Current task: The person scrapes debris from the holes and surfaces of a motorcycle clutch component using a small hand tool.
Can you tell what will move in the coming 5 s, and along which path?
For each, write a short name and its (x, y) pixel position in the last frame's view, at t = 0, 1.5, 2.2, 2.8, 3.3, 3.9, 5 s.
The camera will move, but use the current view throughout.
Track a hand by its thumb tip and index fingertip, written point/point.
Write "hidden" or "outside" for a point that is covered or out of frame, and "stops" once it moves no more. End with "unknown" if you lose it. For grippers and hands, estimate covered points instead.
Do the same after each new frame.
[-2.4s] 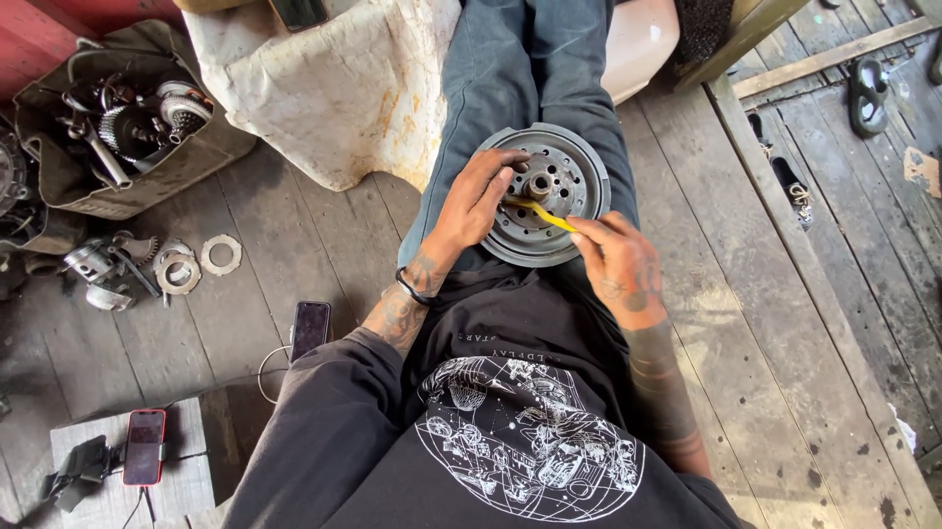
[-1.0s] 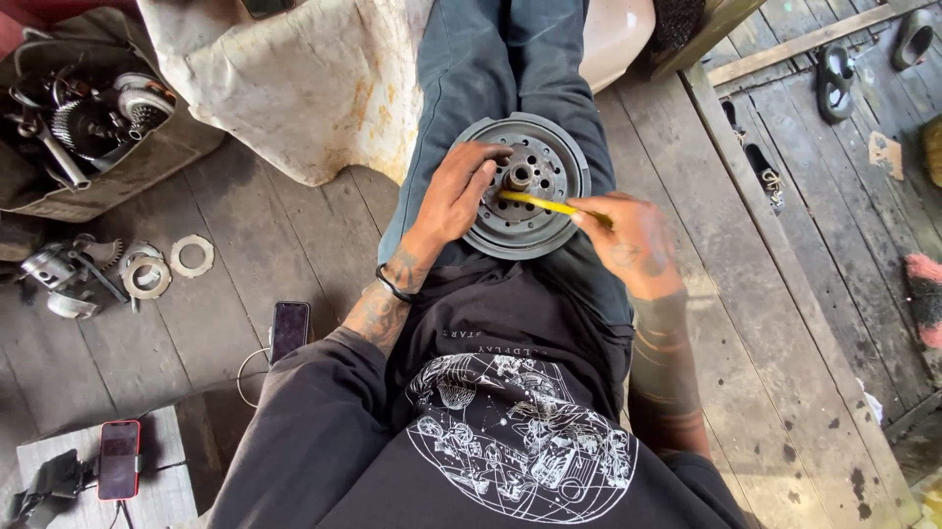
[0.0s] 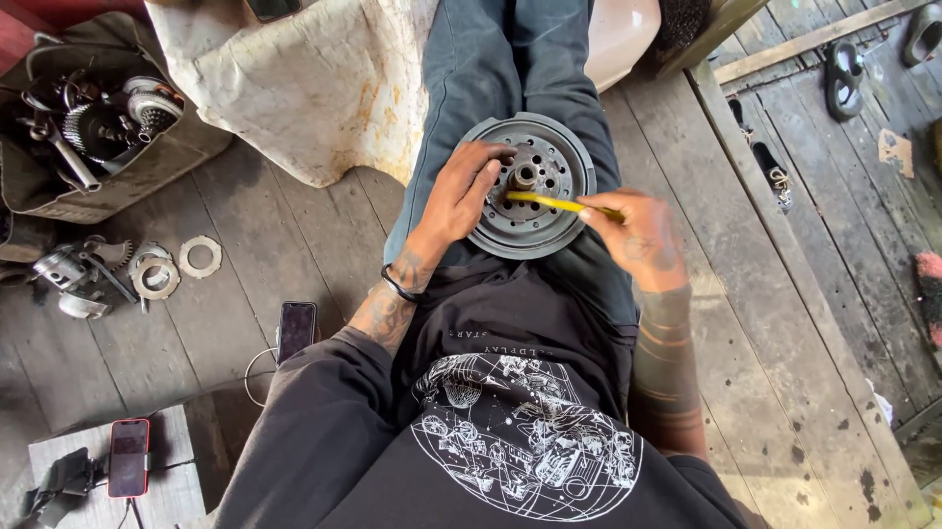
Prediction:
yellow wire brush: (564, 204) (569, 208) (603, 196) (574, 193) (580, 216) (585, 158) (557, 151)
right hand: (585, 214)/(579, 201) (588, 220)/(600, 212) (628, 221)/(618, 206) (594, 216)/(587, 193) (594, 246)/(590, 218) (605, 184)/(599, 160) (573, 174)/(567, 154)

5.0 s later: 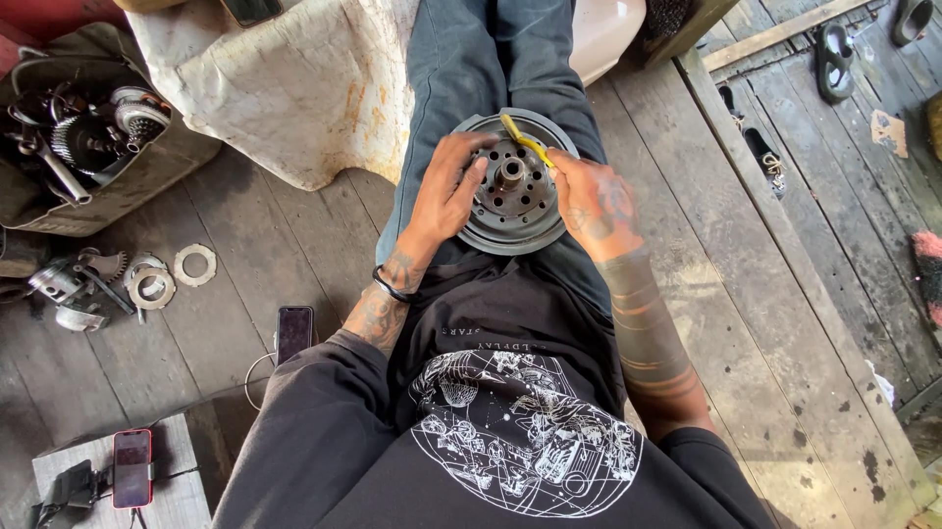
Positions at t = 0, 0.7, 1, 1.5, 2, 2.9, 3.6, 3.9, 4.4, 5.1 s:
yellow wire brush: (539, 151) (511, 155) (517, 150) (505, 182) (493, 180) (499, 218) (579, 232) (536, 259) (570, 253) (580, 243)
left hand: (481, 157)/(500, 137) (432, 137)/(424, 103) (436, 136)/(426, 101) (433, 140)/(427, 106) (438, 143)/(434, 107) (435, 138)/(436, 107) (439, 137)/(440, 106) (435, 137)/(437, 106) (436, 135)/(441, 105) (440, 135)/(446, 107)
right hand: (555, 174)/(549, 153) (529, 172)/(530, 145) (532, 160)/(522, 147) (535, 184)/(507, 169) (514, 203)/(509, 184) (516, 258)/(511, 222) (601, 263)/(588, 233) (553, 282)/(544, 263) (587, 270)/(585, 259) (594, 274)/(594, 244)

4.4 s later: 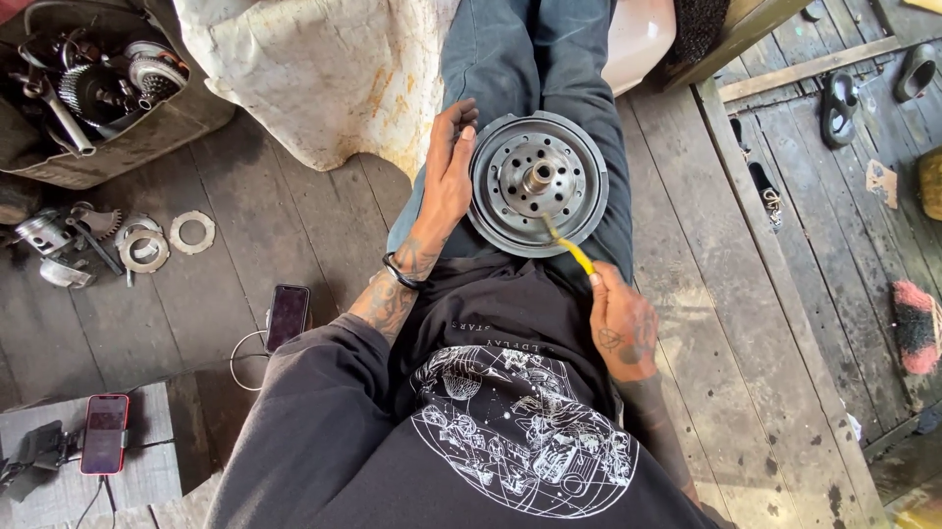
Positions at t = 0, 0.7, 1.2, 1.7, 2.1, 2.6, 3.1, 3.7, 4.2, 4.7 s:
yellow wire brush: (580, 257) (592, 249) (609, 217) (596, 201) (573, 155) (539, 156) (528, 168) (527, 237) (542, 258) (563, 256)
left hand: (464, 126)/(471, 97) (467, 126)/(475, 99) (463, 126)/(472, 100) (464, 128)/(472, 102) (462, 127)/(470, 101) (461, 128)/(470, 100) (467, 128)/(473, 101) (486, 136)/(507, 154) (481, 134)/(498, 159) (478, 210)/(498, 195)
right hand: (596, 276)/(594, 265) (603, 280)/(605, 251) (621, 247)/(618, 216) (612, 227)/(605, 198) (599, 175)/(585, 150) (569, 163)/(544, 143) (553, 168)/(531, 165) (555, 257)/(531, 229) (560, 288)/(552, 261) (579, 282)/(575, 258)

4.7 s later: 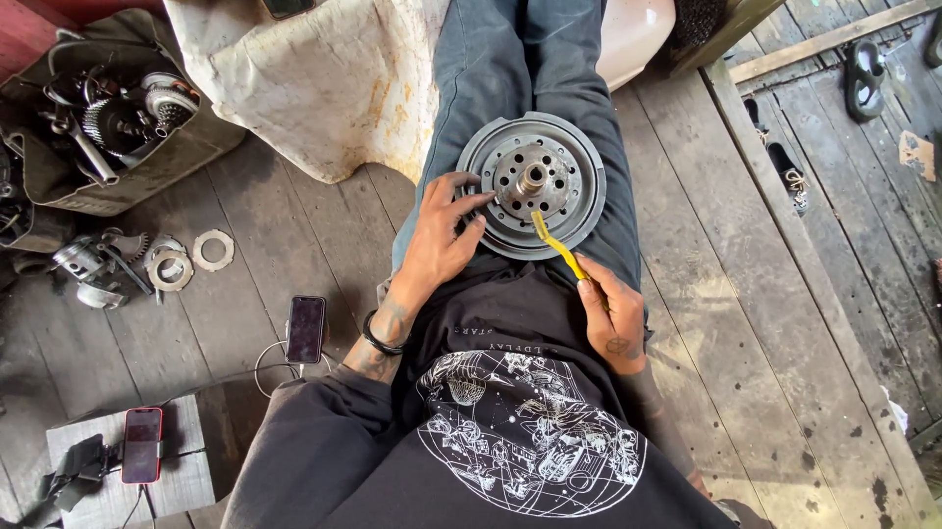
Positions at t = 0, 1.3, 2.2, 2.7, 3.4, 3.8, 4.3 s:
yellow wire brush: (568, 257) (604, 236) (570, 239) (580, 229) (574, 213) stops
left hand: (476, 216)/(496, 199) (513, 218)/(519, 205) (511, 212)/(517, 196) (509, 208)/(518, 196) (508, 198)/(515, 184) (507, 195)/(512, 182) (509, 189)/(512, 170)
right hand: (585, 283)/(580, 259) (612, 265)/(612, 241) (590, 260)/(587, 246) (596, 251)/(595, 234) (593, 239)/(591, 220) stops

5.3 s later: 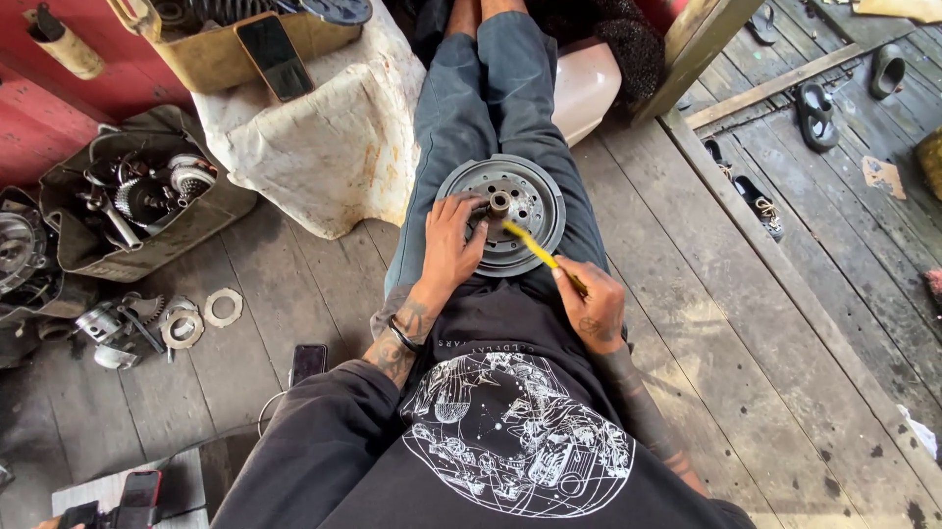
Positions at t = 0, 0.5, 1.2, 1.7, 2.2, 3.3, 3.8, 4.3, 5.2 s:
yellow wire brush: (542, 254) (545, 256) (552, 231) (536, 213) (553, 231) (547, 240) (557, 224) (567, 219) (556, 239)
left hand: (485, 222)/(488, 202) (484, 223)/(488, 205) (488, 217)/(488, 203) (486, 215)/(490, 202) (482, 215)/(489, 204) (491, 219)/(491, 204) (507, 193)/(507, 201) stops
right hand: (558, 269)/(557, 257) (562, 268)/(563, 259) (570, 246)/(569, 239) (536, 209)/(551, 216) (535, 232)/(565, 231) (531, 236)/(562, 237) (553, 217)/(579, 225) (560, 213)/(587, 225) (547, 231)/(575, 237)

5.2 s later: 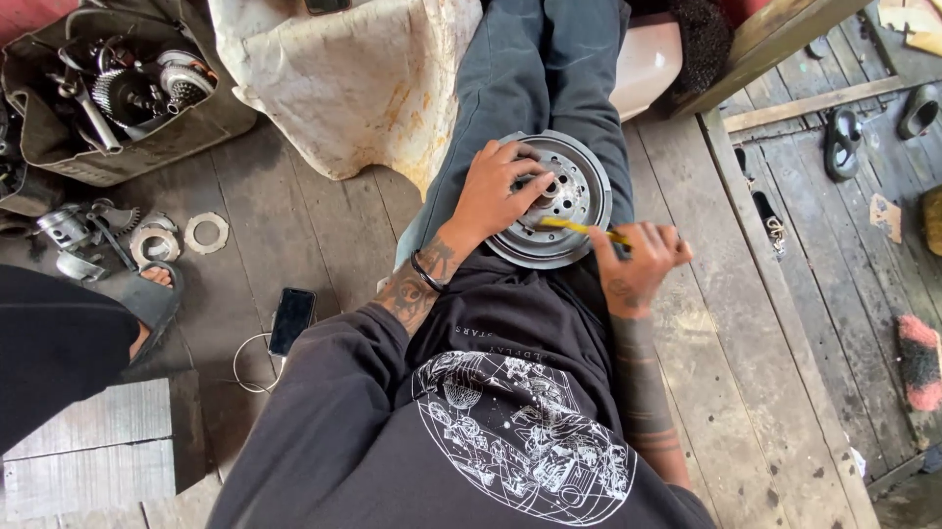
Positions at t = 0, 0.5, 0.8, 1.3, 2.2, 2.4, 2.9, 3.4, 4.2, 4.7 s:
yellow wire brush: (589, 231) (605, 218) (588, 221) (620, 192) (629, 198) (600, 207) (590, 208) (612, 205) (606, 206) (626, 205)
right hand: (581, 220)/(609, 233) (593, 211)/(620, 227) (579, 208)/(609, 218) (574, 174)/(614, 193) (594, 177)/(623, 193) (550, 198)/(586, 205) (544, 199)/(580, 207) (570, 190)/(603, 201) (563, 189)/(595, 204) (591, 185)/(619, 206)

